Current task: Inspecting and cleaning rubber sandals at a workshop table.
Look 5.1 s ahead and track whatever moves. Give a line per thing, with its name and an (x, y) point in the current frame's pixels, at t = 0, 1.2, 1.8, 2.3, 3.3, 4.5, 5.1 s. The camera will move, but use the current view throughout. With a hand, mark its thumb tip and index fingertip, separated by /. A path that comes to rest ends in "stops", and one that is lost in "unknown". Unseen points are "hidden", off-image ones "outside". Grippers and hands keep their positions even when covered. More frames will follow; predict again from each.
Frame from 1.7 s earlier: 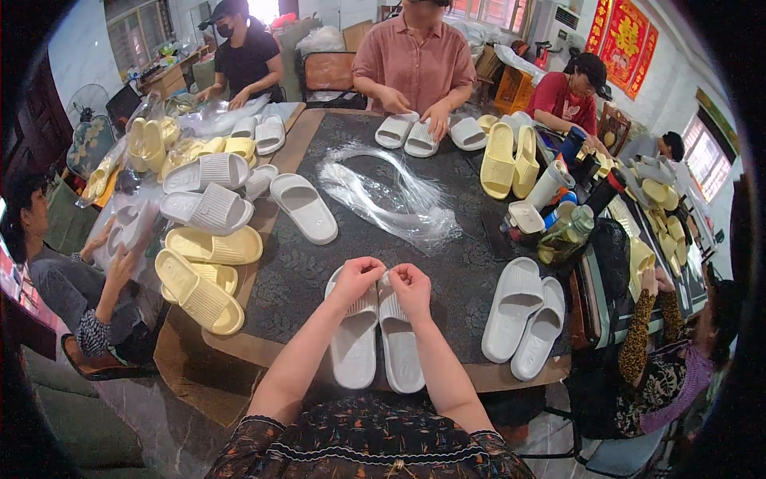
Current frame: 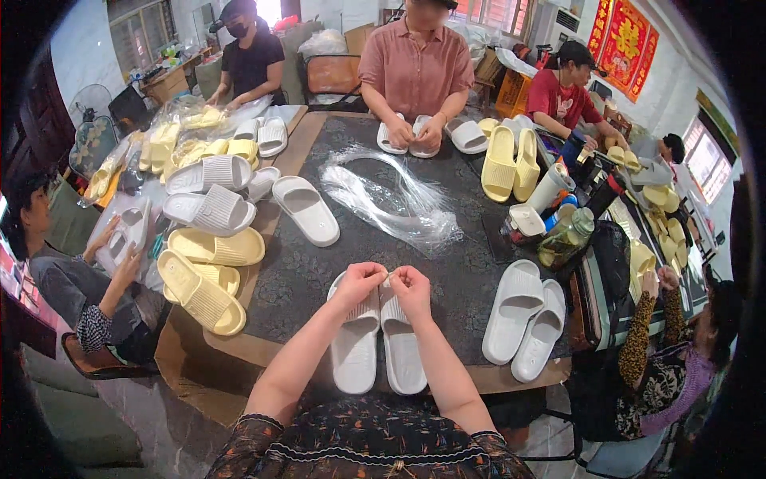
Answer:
light gray slide sandal: (354, 336) (354, 336) (354, 336) (354, 331) (367, 360) (516, 299) (516, 299)
light gray slide sandal: (402, 338) (402, 338) (407, 333) (406, 331) (423, 327) (559, 300) (559, 300)
yellow slide sandal: (201, 292) (201, 292) (201, 292) (193, 292) (367, 301) (385, 325) (409, 324)
yellow slide sandal: (218, 245) (218, 245) (218, 245) (218, 245) (303, 299) (319, 296) (359, 331)
left hand: (386, 274)/(386, 275) (387, 270)/(387, 271) (377, 258)/(377, 254) (241, 285)/(222, 269) (349, 308)/(352, 302) (293, 298)/(281, 276) (349, 334)/(338, 295)
right hand: (392, 277)/(393, 277) (393, 275)/(393, 277) (386, 348)/(400, 342) (373, 342)/(399, 335) (385, 334)/(408, 322) (448, 322)/(468, 297) (430, 323)/(432, 298)

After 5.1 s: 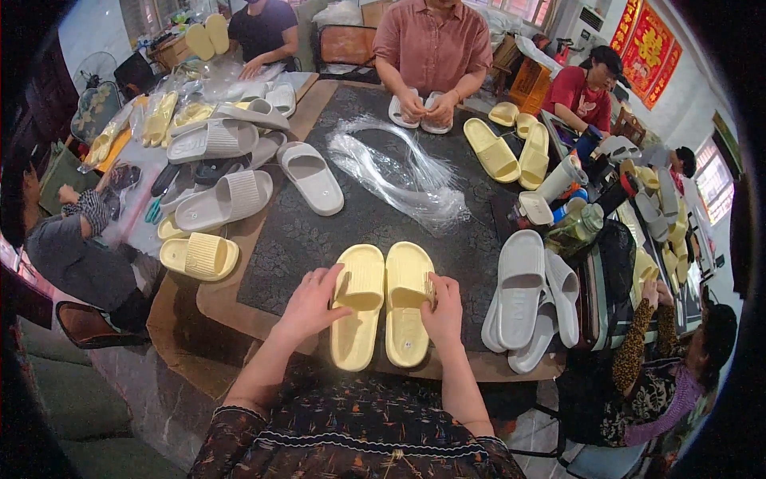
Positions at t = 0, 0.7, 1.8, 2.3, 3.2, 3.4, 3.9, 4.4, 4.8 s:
left hand: (346, 309)/(338, 267) (395, 315)/(392, 309) (384, 276)/(383, 272) stops
right hand: (430, 303)/(433, 277) (431, 292)/(433, 288) (398, 271)/(400, 270) (393, 273)/(396, 271) (399, 270)/(401, 271) (403, 268)/(404, 267) (396, 272)/(398, 270) stops

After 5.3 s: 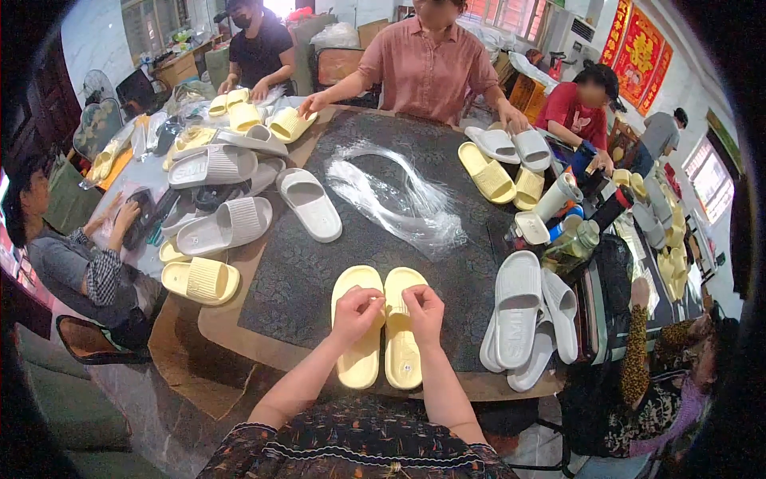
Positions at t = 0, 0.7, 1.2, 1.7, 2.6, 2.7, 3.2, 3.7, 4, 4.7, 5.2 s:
yellow slide sandal: (406, 328) (406, 328) (406, 324) (409, 324) (411, 324) (411, 323) (554, 316) (563, 312) stops
yellow slide sandal: (358, 327) (358, 327) (358, 327) (360, 330) (361, 336) (364, 334) (517, 319) (511, 304) stops
gray ribbed slide sandal: (225, 225) (225, 225) (225, 225) (226, 226) (283, 218) (288, 217) (390, 330) (394, 343) (401, 341) stops
gray ribbed slide sandal: (213, 165) (213, 165) (213, 165) (213, 165) (214, 175) (218, 183) (339, 279) (339, 279) (336, 301) (355, 330) (353, 333)
left hand: (382, 301)/(381, 296) (381, 295)/(381, 291) (379, 304)/(377, 291) (254, 234)/(240, 222) (284, 207)/(288, 201) (276, 205)/(287, 199) (385, 360)/(397, 321) (325, 274)/(328, 249) (326, 288)/(335, 256) (374, 290)/(370, 267) (384, 272)/(385, 271)
right hand: (405, 292)/(406, 295) (405, 314)/(414, 306) (374, 327)/(397, 328) (382, 326)/(399, 327) (381, 327)/(396, 328) (385, 329)/(398, 330) (536, 314)/(546, 316) (464, 332)/(485, 308) (421, 338)/(432, 304) (417, 326)/(422, 301) (413, 320)/(418, 301)

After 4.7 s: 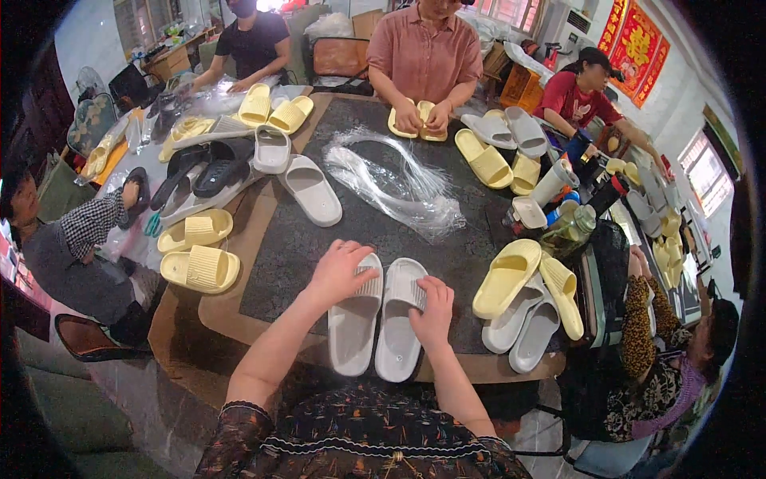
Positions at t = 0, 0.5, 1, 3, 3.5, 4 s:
left hand: (374, 273)/(369, 250) (383, 255)/(384, 254) (383, 255)/(382, 251) (386, 261)/(383, 257) stops
right hand: (418, 308)/(422, 283) (414, 302)/(418, 283) (399, 253)/(398, 252) (400, 253)/(399, 254) (413, 252)/(411, 254) (405, 254)/(403, 255)

